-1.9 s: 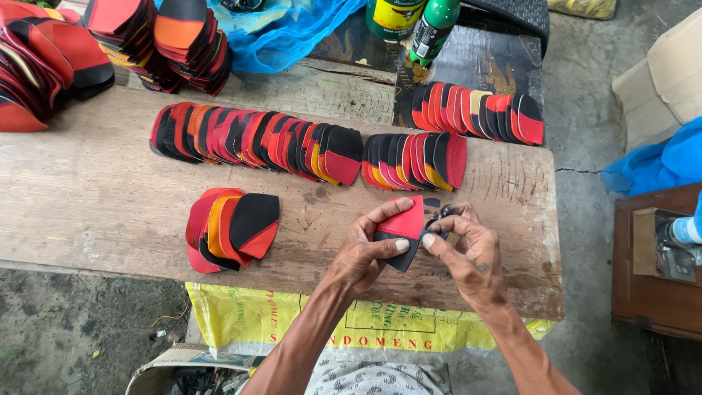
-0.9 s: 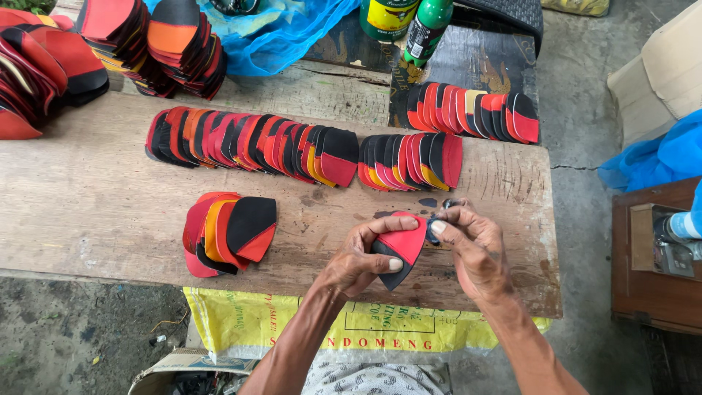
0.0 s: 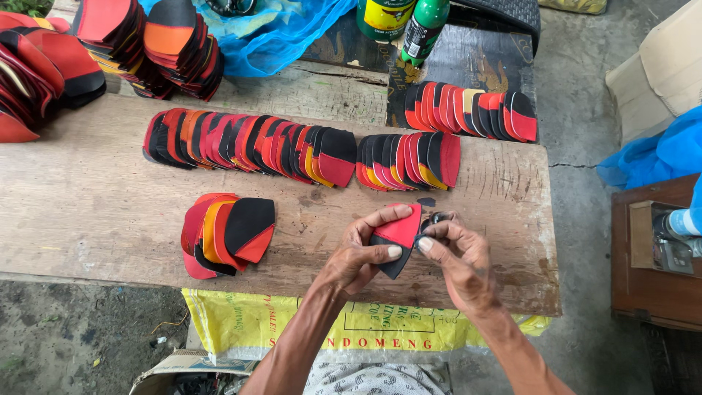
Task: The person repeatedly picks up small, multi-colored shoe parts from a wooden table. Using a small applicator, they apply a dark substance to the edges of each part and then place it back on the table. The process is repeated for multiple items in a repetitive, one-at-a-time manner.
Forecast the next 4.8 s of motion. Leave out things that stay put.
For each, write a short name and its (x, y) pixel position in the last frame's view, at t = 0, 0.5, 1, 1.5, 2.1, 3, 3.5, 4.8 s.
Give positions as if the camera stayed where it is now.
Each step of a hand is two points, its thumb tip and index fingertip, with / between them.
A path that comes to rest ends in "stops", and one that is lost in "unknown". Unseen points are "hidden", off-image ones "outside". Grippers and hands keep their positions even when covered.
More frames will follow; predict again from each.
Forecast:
small dark-stained applicator: (419, 238) (436, 234) (441, 236) (447, 236) (440, 236) (399, 210) (393, 214) (404, 218)
red shoe part with black end: (396, 238) (408, 188) (461, 165) (456, 167) (454, 170) (447, 163) stops
black shoe part with orange-red corner: (250, 228) (250, 228) (250, 228) (250, 228) (250, 228) (250, 228) (255, 223) (383, 225)
left hand: (396, 256)/(406, 211) (401, 195)/(410, 160) (448, 164)/(453, 154) (440, 196)/(446, 158) (431, 182)/(445, 158) (238, 206)/(232, 186) (246, 225)/(246, 198) (383, 240)/(387, 201)
right hand: (425, 246)/(426, 240) (439, 245)/(442, 231) (441, 246)/(445, 229) (448, 246)/(453, 232) (442, 247)/(447, 232) (403, 217)/(402, 206) (395, 219)/(393, 210) (412, 224)/(409, 218)

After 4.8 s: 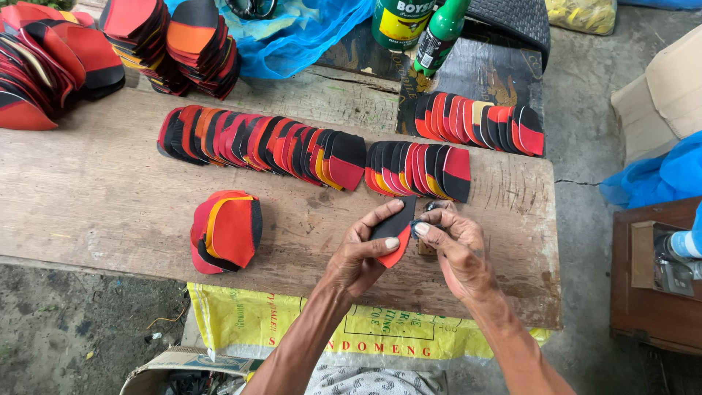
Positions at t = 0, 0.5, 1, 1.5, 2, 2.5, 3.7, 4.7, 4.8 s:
small dark-stained applicator: (415, 224) (416, 222) (413, 228) (412, 231) (407, 236) (407, 241) (427, 214) (415, 233) (414, 231)
black shoe part with orange-red corner: (394, 230) (396, 231) (395, 221) (395, 216) (394, 213) (394, 213) (398, 241) (396, 234) (396, 234)
left hand: (394, 244)/(399, 207) (396, 244)/(402, 205) (396, 246)/(398, 195) (396, 239)/(397, 191) (396, 234)/(395, 190) (395, 233)/(396, 190) (398, 251)/(407, 217) (397, 245)/(406, 209) (397, 244)/(406, 210)
right hand: (423, 231)/(419, 224) (425, 229)/(423, 223) (417, 237)/(416, 235) (416, 242)/(417, 238) (413, 242)/(415, 238) (415, 244)/(417, 238) (432, 220)/(433, 216) (420, 237)/(420, 234) (419, 236)/(420, 234)

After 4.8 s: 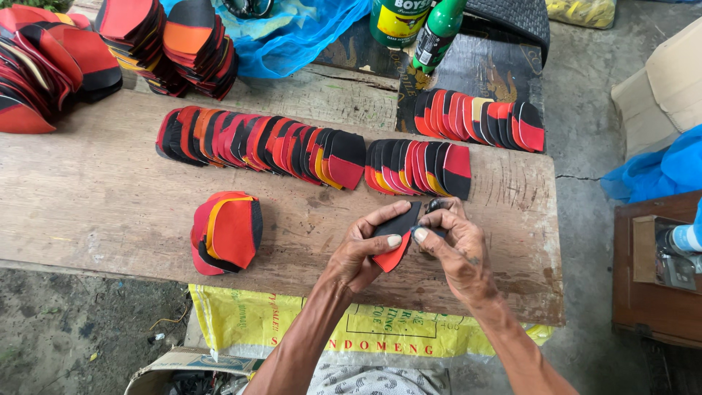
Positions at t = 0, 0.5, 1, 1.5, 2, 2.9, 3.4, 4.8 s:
small dark-stained applicator: (415, 229) (418, 225) (417, 227) (430, 207) (424, 216) (447, 221) (437, 230) (431, 219)
black shoe part with orange-red corner: (396, 233) (396, 232) (397, 231) (399, 238) (400, 223) (387, 213) (387, 214) (405, 226)
left hand: (397, 242)/(406, 208) (398, 241)/(407, 207) (400, 240)/(407, 206) (401, 250)/(411, 213) (401, 249)/(407, 194) (390, 235)/(387, 187) (388, 235)/(387, 188) (404, 253)/(413, 196)
right hand: (420, 234)/(420, 232) (423, 232)/(425, 230) (419, 232)/(423, 230) (437, 214)/(438, 207) (433, 225)/(431, 218) (446, 231)/(451, 221) (450, 238)/(440, 231) (440, 225)/(435, 220)

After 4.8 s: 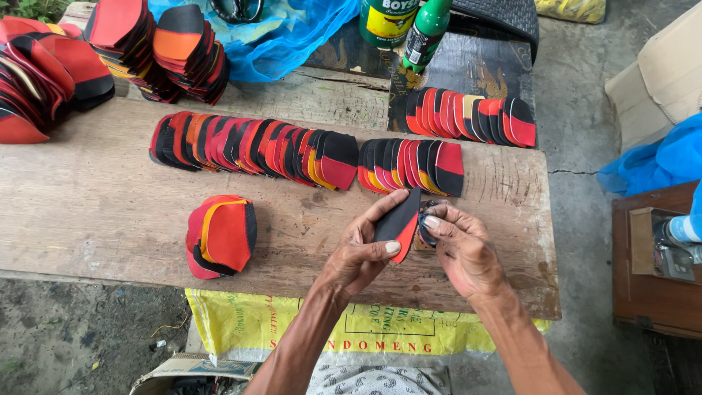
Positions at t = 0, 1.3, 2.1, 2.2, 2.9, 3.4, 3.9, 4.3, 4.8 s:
small dark-stained applicator: (423, 216) (425, 217) (449, 240) (453, 239) (436, 232) (426, 230) (434, 228) (426, 234) (426, 235)
black shoe part with orange-red corner: (398, 224) (393, 215) (468, 164) (469, 165) (453, 169) stops
orange-red shoe part with black edge strip: (230, 235) (230, 235) (230, 235) (230, 235) (230, 235) (230, 235) (225, 217) (223, 222) (240, 225)
left hand: (397, 251)/(405, 193) (396, 244)/(396, 186) (461, 169)/(467, 137) (463, 171)/(469, 143) (387, 181)/(384, 149) (255, 238)/(248, 197) (242, 245)/(232, 217) (240, 247)/(233, 208) (251, 244)/(249, 217)
right hand: (433, 222)/(428, 217) (433, 225)/(431, 220) (449, 246)/(458, 239) (453, 245)/(461, 238) (445, 239)/(442, 228) (438, 236)/(429, 227) (438, 236)/(435, 224) (432, 244)/(431, 232) (432, 243)/(431, 230)

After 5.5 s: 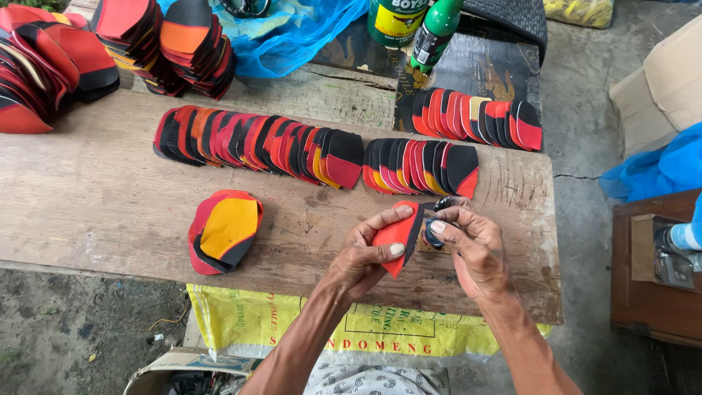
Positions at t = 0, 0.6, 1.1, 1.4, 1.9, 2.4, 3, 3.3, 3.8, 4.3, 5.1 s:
small dark-stained applicator: (430, 222) (440, 215) (423, 237) (426, 228) (419, 239) (422, 236) (415, 246) (412, 249) (423, 231) (421, 237) (442, 217)
orange-red shoe part with black edge strip: (397, 237) (402, 242) (402, 236) (401, 233) (399, 225) (397, 219) (395, 217) (393, 216) (397, 220) (399, 219) (409, 243)
left hand: (401, 250)/(407, 211) (404, 261)/(413, 221) (406, 249)/(412, 210) (408, 246)/(413, 206) (407, 240)/(409, 195) (405, 237)/(402, 190) (406, 234)/(401, 189) (402, 231)/(397, 187) (406, 236)/(402, 191) (408, 236)/(403, 190) (407, 260)/(418, 220)
right hand: (439, 229)/(435, 223) (452, 225)/(449, 218) (428, 245)/(429, 239) (432, 235)/(432, 231) (421, 246)/(423, 242) (425, 246)/(427, 243) (418, 250)/(421, 246) (418, 255)/(420, 248) (427, 239)/(429, 235) (424, 243)/(426, 239) (452, 224)/(450, 216)

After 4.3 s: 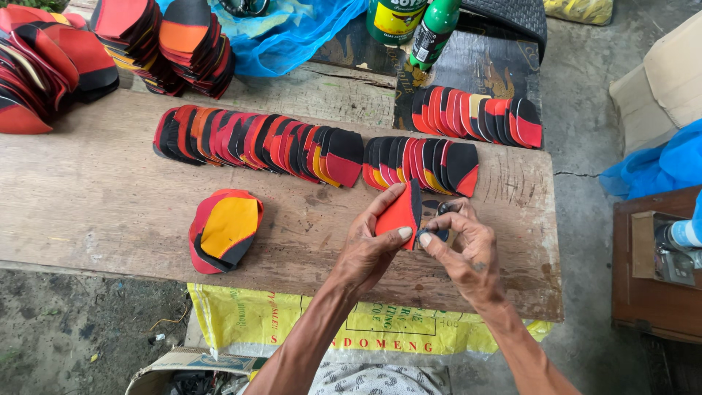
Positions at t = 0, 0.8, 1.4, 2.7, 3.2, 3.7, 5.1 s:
small dark-stained applicator: (421, 234) (443, 214) (430, 234) (452, 234) (449, 235) (432, 235) (392, 222)
orange-red shoe part with black edge strip: (399, 216) (408, 240) (404, 229) (468, 193) (477, 168) (468, 169) (468, 169)
left hand: (409, 233)/(403, 187) (407, 258)/(418, 217) (409, 240)/(412, 204) (465, 169)/(468, 169) (467, 167)/(466, 158) (328, 197)/(317, 163) (220, 222)/(218, 193)
right hand: (424, 240)/(426, 236) (452, 221)/(451, 213) (435, 246)/(436, 237) (449, 241)/(456, 236) (448, 242)/(456, 236) (435, 241)/(439, 226) (398, 230)/(394, 221)

